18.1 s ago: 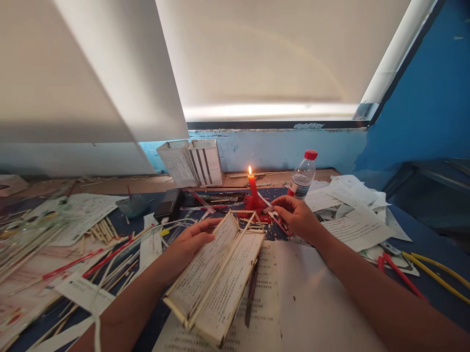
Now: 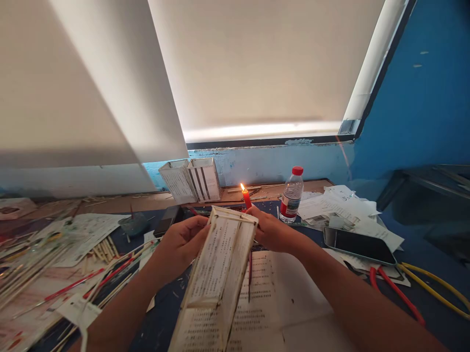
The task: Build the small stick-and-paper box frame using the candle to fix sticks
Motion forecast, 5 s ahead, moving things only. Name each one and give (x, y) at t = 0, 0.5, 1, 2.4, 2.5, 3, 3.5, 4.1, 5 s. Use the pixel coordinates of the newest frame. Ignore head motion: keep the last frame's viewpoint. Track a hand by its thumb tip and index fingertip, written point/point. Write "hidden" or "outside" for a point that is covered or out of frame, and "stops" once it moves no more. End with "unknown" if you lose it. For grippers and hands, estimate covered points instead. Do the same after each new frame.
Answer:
stick-and-paper box frame: (217, 277) (198, 270) (198, 271) (228, 272) (229, 272) (231, 275) (227, 279) stops
left hand: (216, 227)/(217, 226) (212, 225)/(208, 219) (215, 226)/(210, 215) (222, 236)/(226, 224) (225, 239)/(228, 227) (228, 241)/(231, 234) (222, 230)/(227, 234) (224, 230)/(225, 237) (224, 235)/(223, 239)
right hand: (249, 228)/(244, 227) (257, 224)/(253, 230) (270, 214)/(262, 215) (254, 182)/(249, 184) (255, 181)/(249, 183) (254, 186)/(249, 184) (255, 184)/(251, 184) stops

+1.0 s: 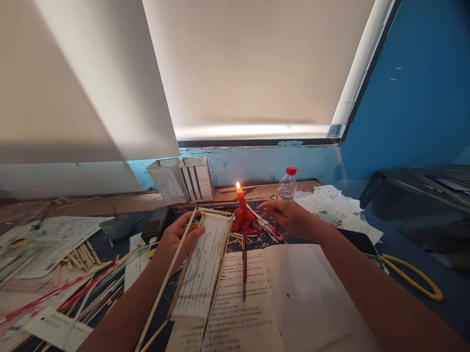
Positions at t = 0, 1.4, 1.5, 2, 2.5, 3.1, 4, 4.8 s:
stick-and-paper box frame: (192, 274) (224, 273) (225, 273) (227, 276) (223, 280) stops
left hand: (210, 227)/(203, 216) (217, 237)/(221, 224) (221, 239)/(224, 227) (224, 241)/(226, 234) (218, 230)/(221, 235) (219, 230)/(220, 238) (219, 235)/(217, 239) (221, 240)/(218, 238)
right hand: (265, 213)/(257, 215) (249, 182)/(244, 184) (250, 181)/(244, 183) (248, 186)/(243, 184) (250, 184)/(245, 184) (250, 183)/(246, 185) stops

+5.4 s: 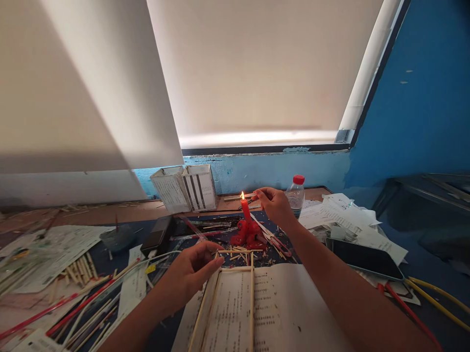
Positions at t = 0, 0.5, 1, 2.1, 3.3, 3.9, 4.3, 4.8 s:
stick-and-paper box frame: (225, 305) (224, 305) (216, 304) (187, 298) (189, 287) stops
left hand: (224, 256)/(222, 254) (226, 259)/(222, 261) (222, 262)/(223, 267) (215, 263)/(213, 250) (213, 258)/(215, 242) (220, 268)/(229, 251) stops
right hand: (257, 190)/(253, 198) (257, 190)/(253, 197) (256, 194)/(253, 195) (256, 196)/(255, 196) (255, 196)/(254, 197) (257, 191)/(254, 194) (255, 194)/(258, 204) (257, 203)/(257, 207)

